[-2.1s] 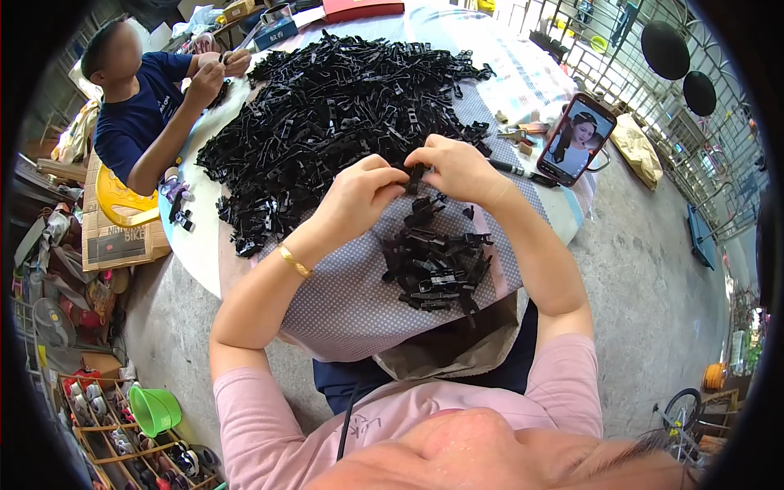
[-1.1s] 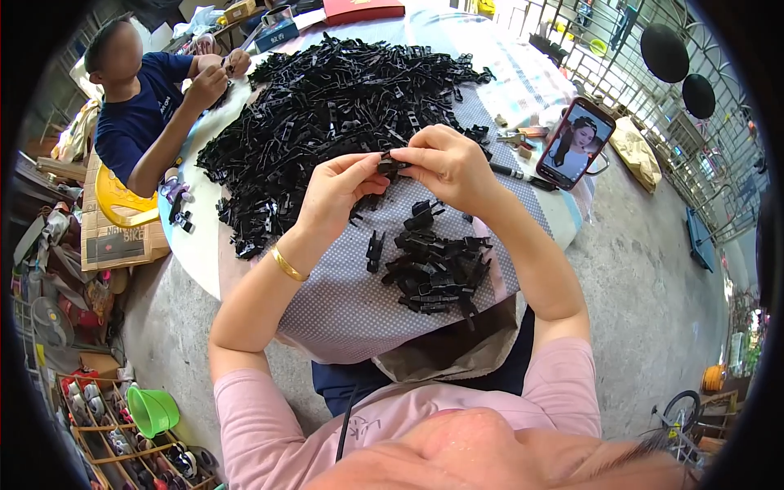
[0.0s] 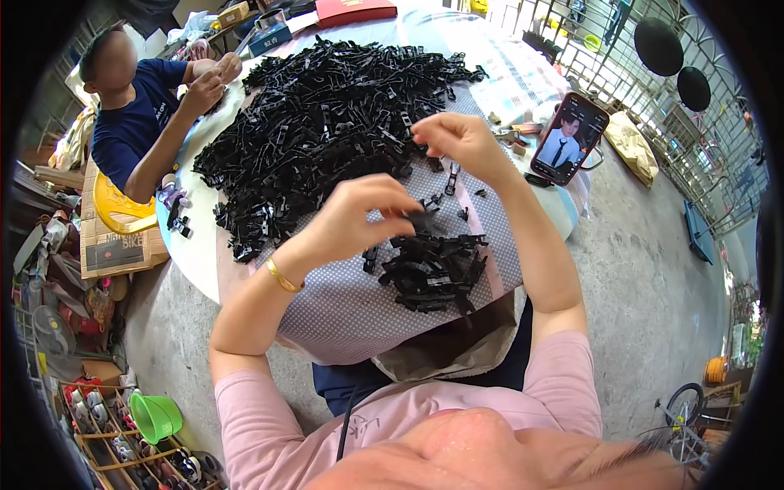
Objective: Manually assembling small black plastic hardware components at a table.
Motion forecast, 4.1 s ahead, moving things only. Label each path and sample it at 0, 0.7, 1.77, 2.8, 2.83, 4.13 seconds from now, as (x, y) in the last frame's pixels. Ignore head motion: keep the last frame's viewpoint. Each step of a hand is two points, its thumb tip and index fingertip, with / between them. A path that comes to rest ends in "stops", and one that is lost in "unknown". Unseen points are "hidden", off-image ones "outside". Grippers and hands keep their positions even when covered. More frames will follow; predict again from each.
black plastic clip: (452, 179) (451, 182) (380, 165) (421, 231) (421, 231) hidden
black plastic clip: hidden hidden hidden (438, 157) (437, 158) (393, 154)
left hand: (402, 227)/(410, 206) (375, 184)/(369, 180) (371, 174)/(375, 149) (407, 229)/(417, 220) (402, 212)/(407, 204) (367, 155)/(378, 155)
right hand: (427, 130)/(415, 129) (456, 175)/(445, 165) (391, 178)/(388, 162) (445, 153)/(436, 147) (447, 157)/(436, 151) (410, 145)/(401, 129)

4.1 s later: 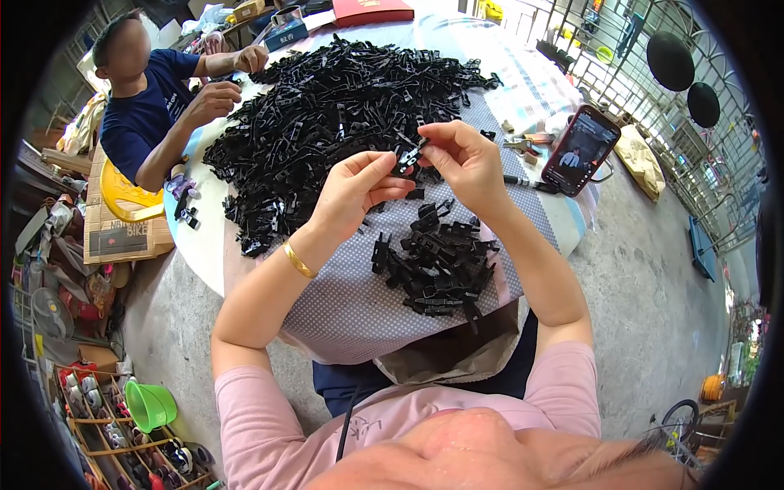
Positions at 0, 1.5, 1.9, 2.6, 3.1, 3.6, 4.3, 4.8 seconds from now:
black plastic clip: (409, 157) (410, 170) (428, 187) hidden hidden hidden hidden hidden
black plastic clip: hidden hidden hidden (414, 197) (398, 168) (406, 166) (402, 177) (400, 170)
left hand: (383, 156)/(394, 158) (397, 182)/(401, 163) (416, 210)/(418, 187) (411, 197)/(413, 187) (386, 160)/(398, 159) (387, 162)/(397, 152) (395, 179)/(399, 164) (389, 175)/(394, 152)
right hand: (426, 150)/(419, 133) (414, 190)/(410, 159) (463, 146)/(425, 138) (432, 149)/(433, 139) (439, 136)/(428, 131) (411, 155)/(406, 154) (407, 180)/(405, 171) (406, 190)/(400, 159)

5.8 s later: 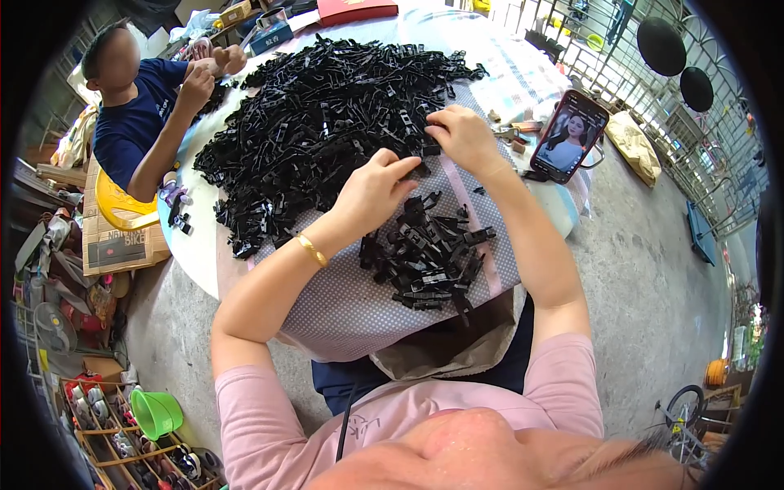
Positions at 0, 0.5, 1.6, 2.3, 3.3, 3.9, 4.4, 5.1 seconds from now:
black plastic clip: hidden hidden hidden hidden hidden (423, 127) (427, 146) (399, 160)
left hand: (411, 186)/(413, 167) (390, 180)/(392, 152) (366, 152)/(371, 144) (375, 162)/(377, 142) (373, 166)/(373, 158) (360, 194)/(354, 191) (374, 171)/(375, 151) (367, 163)/(374, 136)
right hand: (428, 128)/(430, 122) (441, 120)/(436, 103) (404, 146)/(391, 137) (390, 171)/(386, 150) (409, 164)/(407, 155) (421, 138)/(414, 123) (427, 153)/(431, 141) (393, 174)/(394, 152)

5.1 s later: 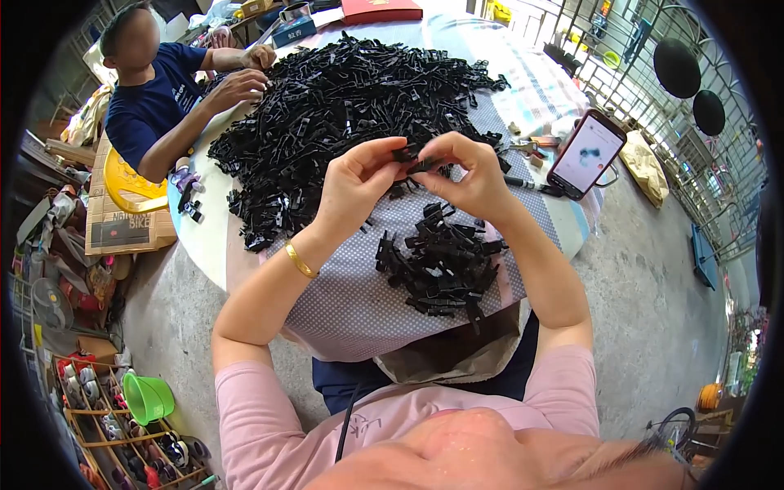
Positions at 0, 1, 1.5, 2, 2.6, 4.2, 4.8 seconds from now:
black plastic clip: hidden hidden hidden hidden (402, 162) (420, 202) hidden
left hand: (390, 165)/(399, 140) (395, 166)/(397, 145) (402, 182)/(403, 135) (354, 200)/(366, 198) (387, 166)/(396, 154) (409, 210)/(418, 195) (377, 180)/(387, 174)
right hand: (416, 179)/(418, 157) (409, 175)/(407, 147) (418, 180)/(413, 160) (423, 205)/(421, 195) (425, 151)/(421, 136) (413, 200)/(414, 190) (423, 169)/(414, 147)

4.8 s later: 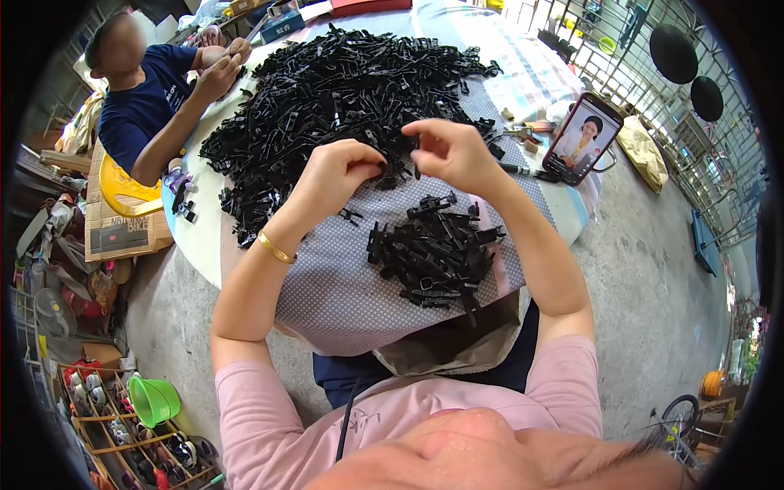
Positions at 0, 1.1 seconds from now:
black plastic clip: (381, 167) (391, 151)
left hand: (369, 171)/(379, 165) (384, 162)/(390, 139)

